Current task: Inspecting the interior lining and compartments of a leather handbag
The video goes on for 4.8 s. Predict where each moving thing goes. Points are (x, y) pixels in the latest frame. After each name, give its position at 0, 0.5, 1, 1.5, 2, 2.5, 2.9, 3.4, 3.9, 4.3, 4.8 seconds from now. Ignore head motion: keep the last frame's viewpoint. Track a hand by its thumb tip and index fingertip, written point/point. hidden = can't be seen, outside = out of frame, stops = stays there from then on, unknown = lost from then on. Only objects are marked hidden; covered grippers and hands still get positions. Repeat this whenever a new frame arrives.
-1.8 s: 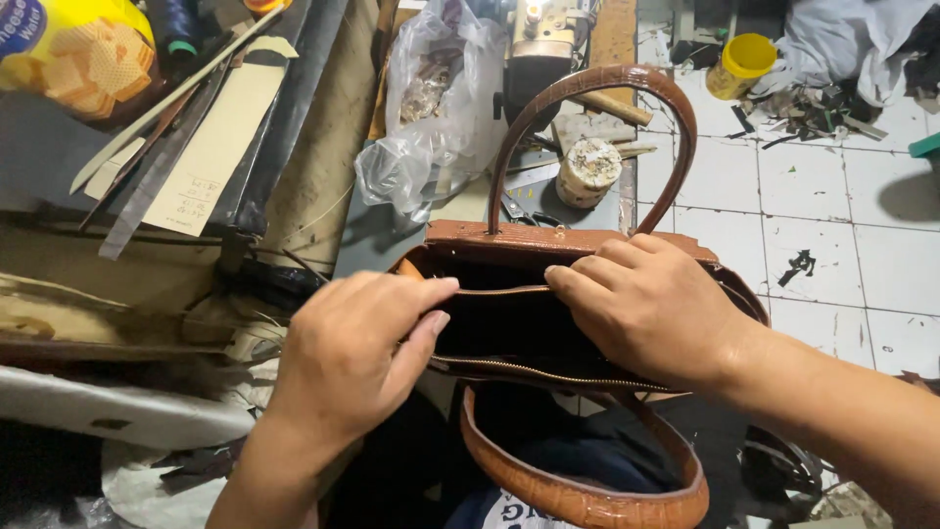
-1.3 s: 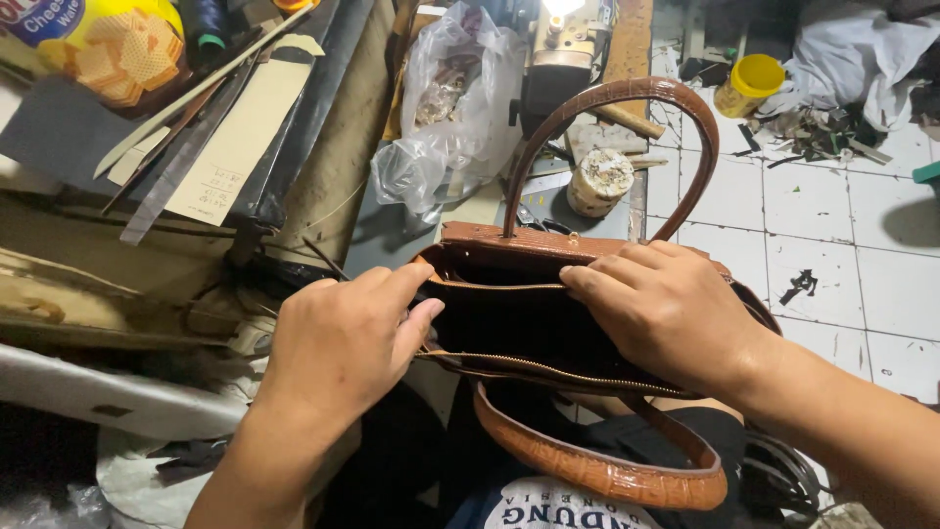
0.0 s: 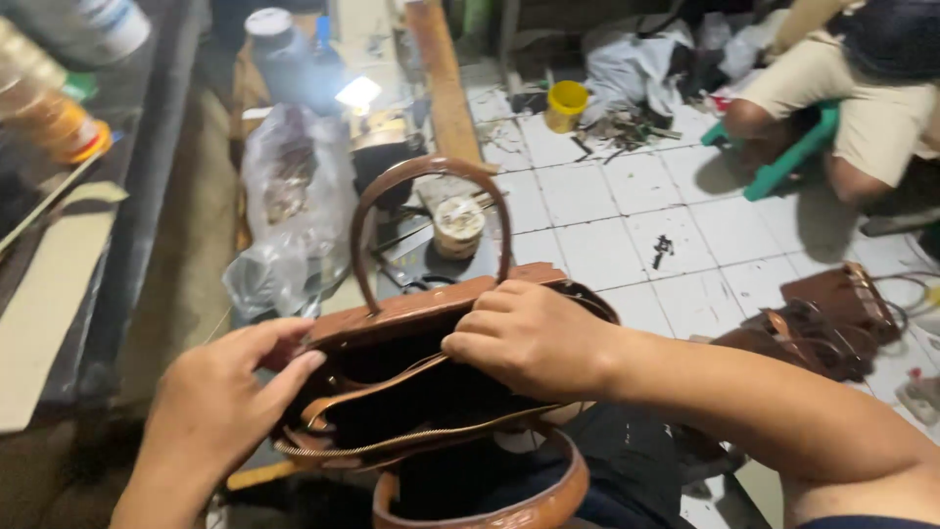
brown leather handbag: (448, 379) (450, 372) (441, 377) (450, 379) (458, 372) (459, 362) (461, 362) (449, 366) (440, 381) stops
left hand: (312, 362)/(309, 328) (310, 373)/(302, 333) (314, 396)/(312, 368) (315, 398)/(328, 374) (333, 392)/(328, 377) (335, 402)/(324, 398) (330, 401)/(322, 404) (328, 386)/(321, 381) (301, 410)/(306, 389) (295, 423)/(300, 399) (325, 459)/(321, 411)
right hand: (462, 348)/(450, 344) (471, 337)/(472, 338) (465, 333)/(465, 336) (468, 342)/(444, 332) (471, 345)/(453, 337) (562, 315)/(554, 273) (575, 303)/(565, 289) (471, 362)/(443, 331) (457, 328)/(433, 323) (464, 334)/(447, 337) (495, 374)/(482, 368)

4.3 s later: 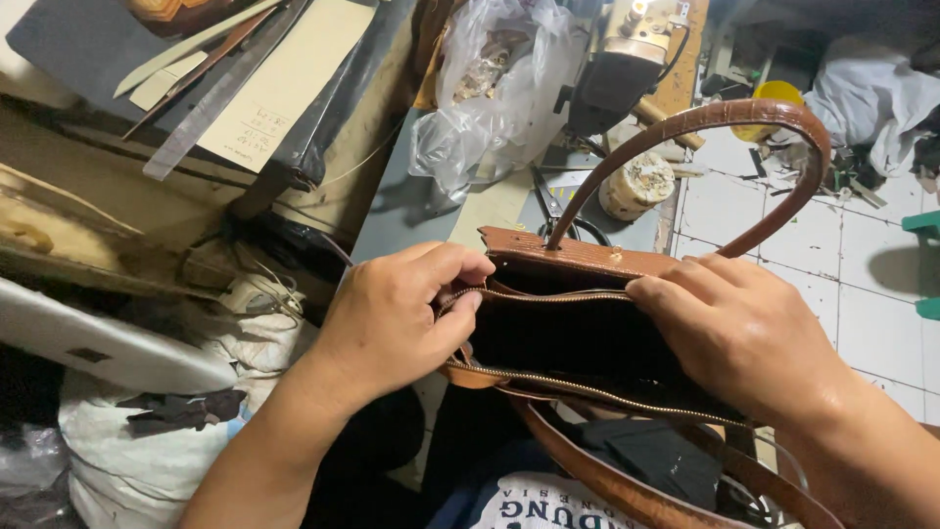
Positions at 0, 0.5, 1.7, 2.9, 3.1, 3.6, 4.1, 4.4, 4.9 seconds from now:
left hand: (466, 297)/(481, 277) (482, 344)/(491, 299) (484, 284)/(491, 283) (469, 256)/(475, 244) (429, 239)/(458, 242) (440, 271)/(468, 263) (480, 269)/(462, 275) (471, 266)/(458, 269) (466, 263)/(459, 267)
right hand: (658, 299)/(636, 293) (671, 355)/(653, 341) (606, 346)/(576, 298) (620, 297)/(602, 284) (620, 296)/(607, 285) (637, 303)/(606, 287) (614, 301)/(601, 282) (612, 300)/(594, 277) (610, 296)/(589, 270)

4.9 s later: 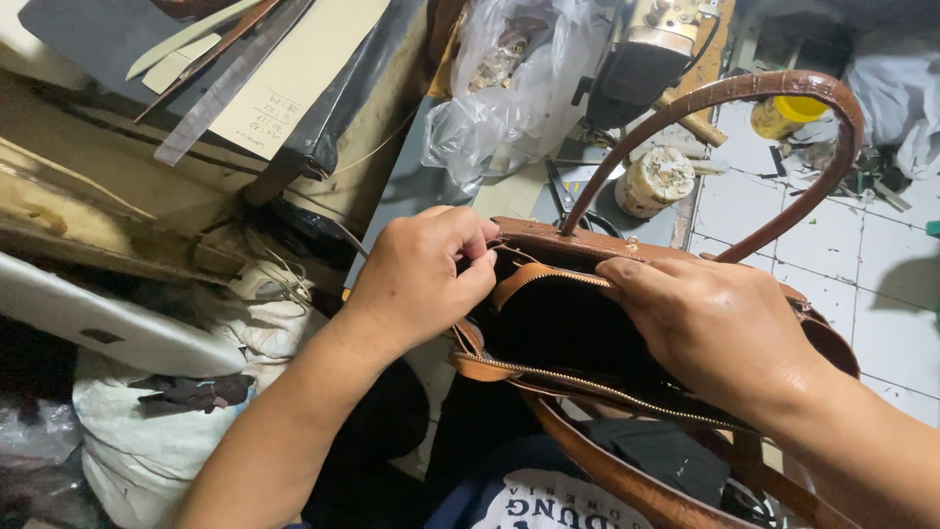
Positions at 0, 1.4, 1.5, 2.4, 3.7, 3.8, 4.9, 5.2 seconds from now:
left hand: (482, 258)/(475, 261) (461, 256)/(488, 250) (477, 262)/(492, 256) (514, 267)/(490, 272) (473, 251)/(477, 248) (473, 250)/(477, 246) (496, 242)/(514, 223) (497, 241)/(514, 223)
right hand: (630, 296)/(609, 268) (643, 291)/(633, 279) (643, 292)/(630, 274) (619, 279)/(609, 264) (606, 281)/(598, 264) (604, 282)/(597, 265) (647, 321)/(606, 302) (695, 326)/(665, 299)

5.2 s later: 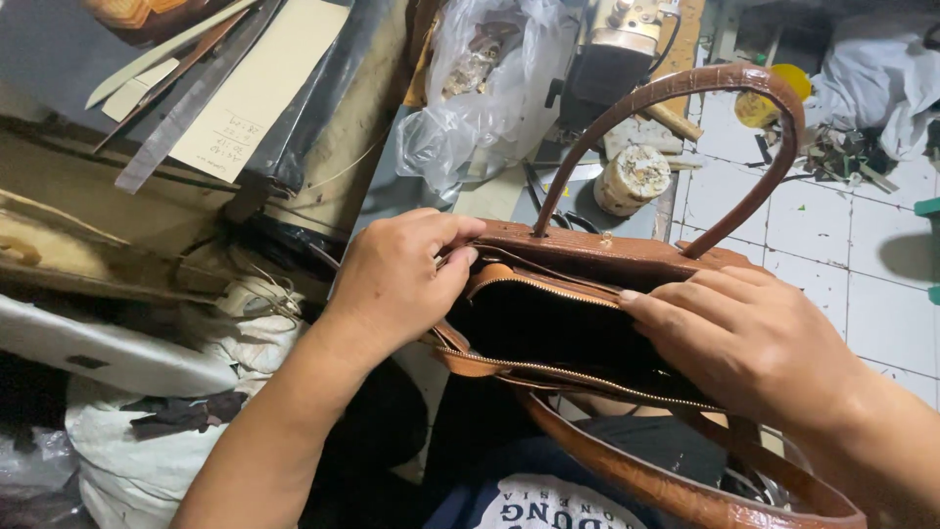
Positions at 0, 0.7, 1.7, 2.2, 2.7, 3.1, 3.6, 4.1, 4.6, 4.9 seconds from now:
left hand: (465, 251)/(481, 232) (469, 251)/(473, 243) (464, 254)/(460, 254) (470, 252)/(470, 250) (475, 253)/(476, 249) (469, 255)/(469, 250) (473, 252)/(473, 247) (473, 256)/(468, 251) (437, 254)/(435, 258) (439, 258)/(434, 265)
right hand: (660, 328)/(630, 302) (659, 311)/(639, 300) (646, 318)/(630, 310) (643, 321)/(629, 308) (648, 315)/(631, 305) (646, 318)/(629, 308) (648, 320)/(628, 308) (650, 319)/(631, 303) (799, 332)/(802, 273) (776, 328)/(785, 308)

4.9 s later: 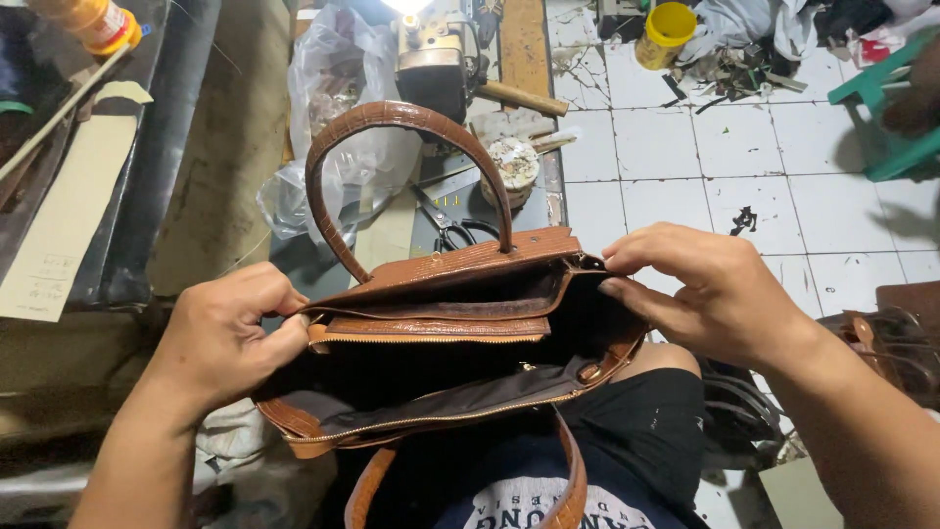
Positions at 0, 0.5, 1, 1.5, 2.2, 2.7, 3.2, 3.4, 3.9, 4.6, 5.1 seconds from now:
brown leather handbag: (455, 345) (458, 345) (452, 336) (447, 333) stops
left hand: (294, 322)/(290, 331) (303, 329)/(301, 256) (553, 304)/(543, 284) (566, 340)/(535, 307) (536, 314)/(532, 292) (546, 330)/(545, 295) (542, 335)/(549, 327) (545, 329)/(555, 326) (554, 318)/(557, 305) (553, 289)/(553, 281) (550, 300)/(547, 289)
right hand: (609, 295)/(608, 275) (614, 286)/(605, 276) (599, 299)/(602, 293) (588, 298)/(588, 289) (655, 282)/(627, 266) (616, 274)/(600, 265) (617, 262)/(599, 255) (628, 260)/(601, 250) (598, 305)/(585, 285) (593, 293)/(602, 302) (595, 278)/(599, 295)

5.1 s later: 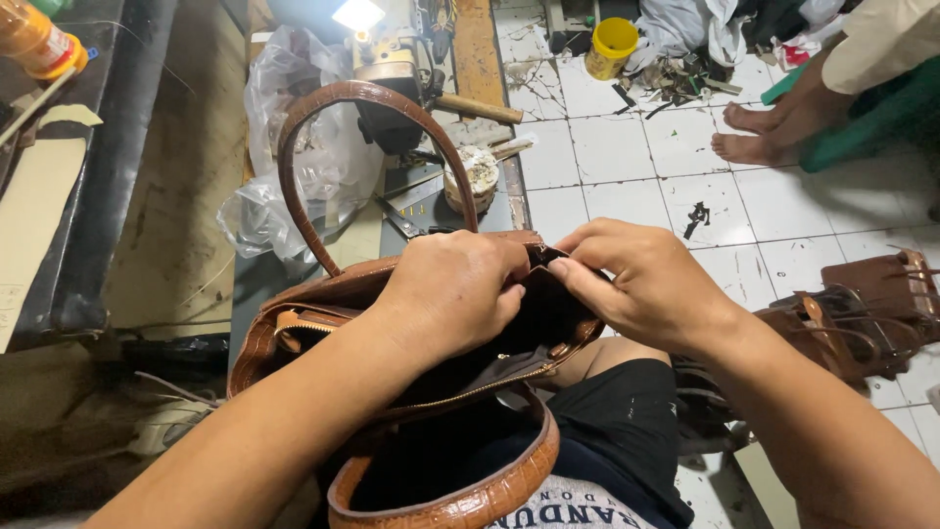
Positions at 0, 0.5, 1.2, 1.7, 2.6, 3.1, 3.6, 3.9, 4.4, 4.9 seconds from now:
left hand: (518, 290)/(514, 281) (515, 290)/(510, 285) (512, 285)/(504, 286) (515, 284)/(505, 283) (513, 261)/(508, 258) (517, 255)/(505, 256) (525, 254)/(516, 260) (526, 258)/(521, 254) (526, 255)/(514, 250) (526, 257)/(522, 244)
right hand: (558, 265)/(563, 281) (552, 252)/(528, 238) (546, 245)/(535, 243) (550, 251)/(537, 241) (556, 269)/(568, 284) (561, 260)/(573, 275) (561, 272)/(575, 271) (561, 273)/(570, 272) (633, 268)/(611, 253) (555, 283)/(561, 269)

